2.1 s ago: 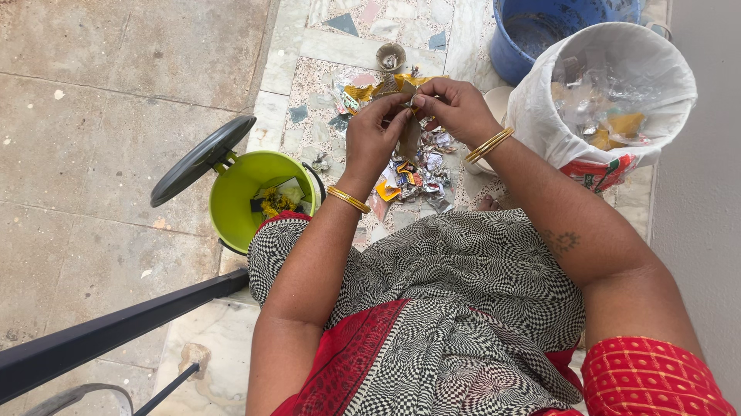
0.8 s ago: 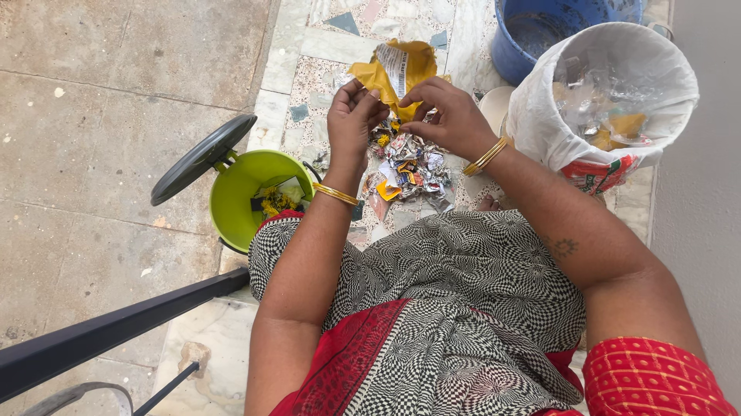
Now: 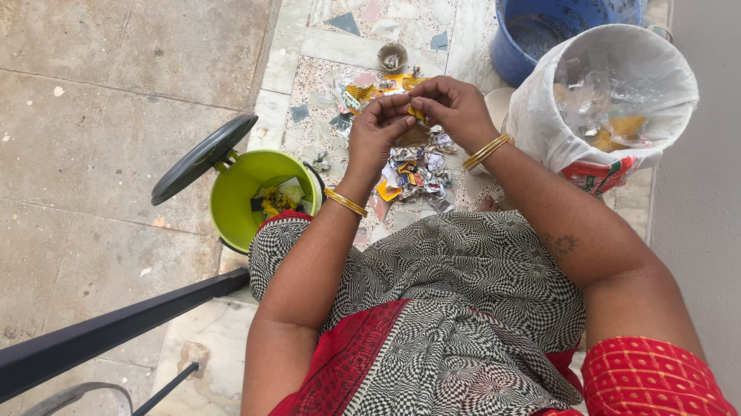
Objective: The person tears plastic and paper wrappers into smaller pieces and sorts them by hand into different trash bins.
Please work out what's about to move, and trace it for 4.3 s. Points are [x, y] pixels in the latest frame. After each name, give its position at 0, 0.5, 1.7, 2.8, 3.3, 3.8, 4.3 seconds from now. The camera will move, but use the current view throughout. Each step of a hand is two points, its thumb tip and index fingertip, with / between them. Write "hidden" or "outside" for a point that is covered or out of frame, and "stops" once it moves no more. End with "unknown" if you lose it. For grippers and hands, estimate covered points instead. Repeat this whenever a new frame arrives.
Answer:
yellow plastic wrapper with printed label: [412, 122] [411, 119] [408, 116] [409, 131] [406, 131] [409, 139] [408, 137]
left hand: [410, 121]/[407, 100] [408, 113]/[405, 99] [404, 111]/[404, 95] [408, 120]/[404, 116] stops

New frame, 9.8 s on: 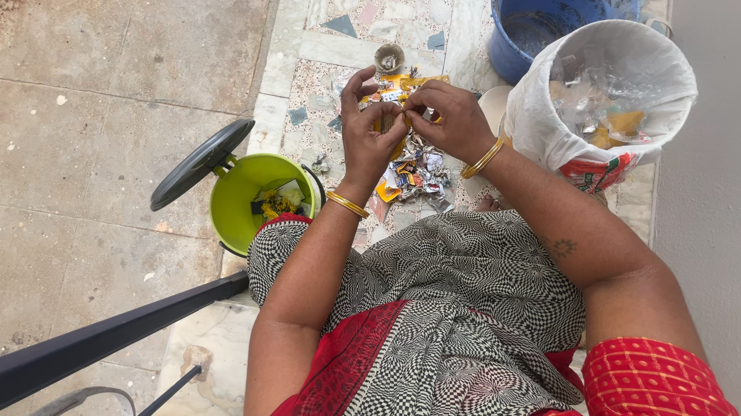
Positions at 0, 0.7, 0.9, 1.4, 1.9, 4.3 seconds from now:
left hand: [403, 122]/[399, 113] [407, 118]/[400, 111] [403, 115]/[403, 114] [402, 120]/[402, 112] [404, 123]/[404, 116] [384, 102]/[372, 109]
right hand: [409, 115]/[409, 106] [412, 111]/[415, 102] [410, 115]/[413, 107] [419, 102]/[421, 95] [412, 117]/[414, 108] [566, 62]/[562, 55]

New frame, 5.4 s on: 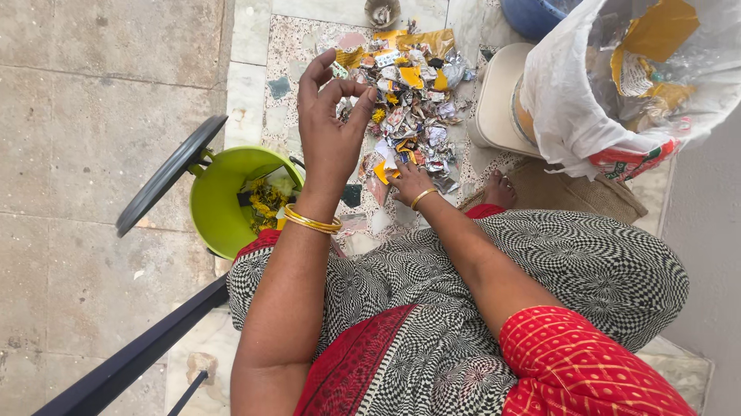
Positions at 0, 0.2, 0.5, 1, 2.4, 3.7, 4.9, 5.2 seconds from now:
yellow and white paper piece: [386, 170] [386, 170] [386, 170] [386, 170] [386, 170] [394, 157] [375, 126] [399, 117]
left hand: [375, 93]/[363, 94] [375, 96]/[363, 95] [375, 101]/[364, 99] [382, 104]/[372, 100] [400, 119]/[396, 102] [372, 102]/[359, 78] [375, 122]/[362, 124] [383, 129]/[377, 113]
right hand: [396, 198]/[389, 177] [391, 195]/[393, 168] [396, 192]/[391, 172] [383, 198]/[373, 183] [682, 43]/outside [391, 172]/[395, 159] [387, 120]/[401, 74] [405, 111]/[397, 68]

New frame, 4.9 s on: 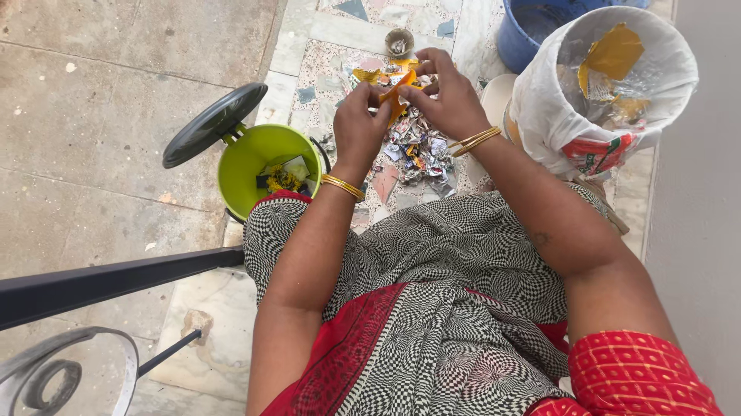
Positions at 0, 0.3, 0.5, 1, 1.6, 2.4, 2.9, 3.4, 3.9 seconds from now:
yellow and white paper piece: [396, 92] [417, 83] [419, 84] [404, 99] [401, 109] [372, 84] [359, 72] [416, 75] [413, 82]
left hand: [394, 98]/[382, 100] [401, 101]/[398, 87] [410, 94]/[406, 88] [409, 90]/[404, 97] [398, 89]/[401, 97] [353, 65]/[354, 75] [342, 72]/[338, 62] [406, 88]/[407, 85] [408, 95]/[406, 86]
right hand: [404, 98]/[420, 62] [420, 92]/[417, 56] [421, 88]/[420, 62] [418, 102]/[428, 97] [414, 104]/[423, 101] [428, 82]/[424, 78] [477, 42]/[490, 32] [443, 83]/[430, 70] [419, 93]/[413, 76]

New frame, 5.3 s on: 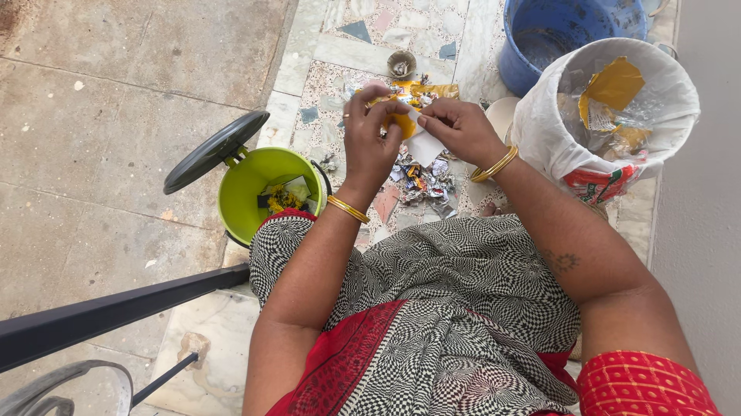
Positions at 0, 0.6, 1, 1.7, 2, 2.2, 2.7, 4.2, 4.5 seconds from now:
yellow and white paper piece: [417, 135] [416, 115] [420, 118] [423, 136] [414, 111] [419, 118] [421, 130] [414, 110] [414, 112]
left hand: [393, 123]/[399, 111] [408, 117]/[405, 104] [412, 120]/[409, 104] [406, 121]/[407, 111] [413, 122]/[413, 106] [415, 119]/[413, 100] [401, 111]/[407, 107] [415, 120]/[409, 109] [412, 121]/[406, 110]

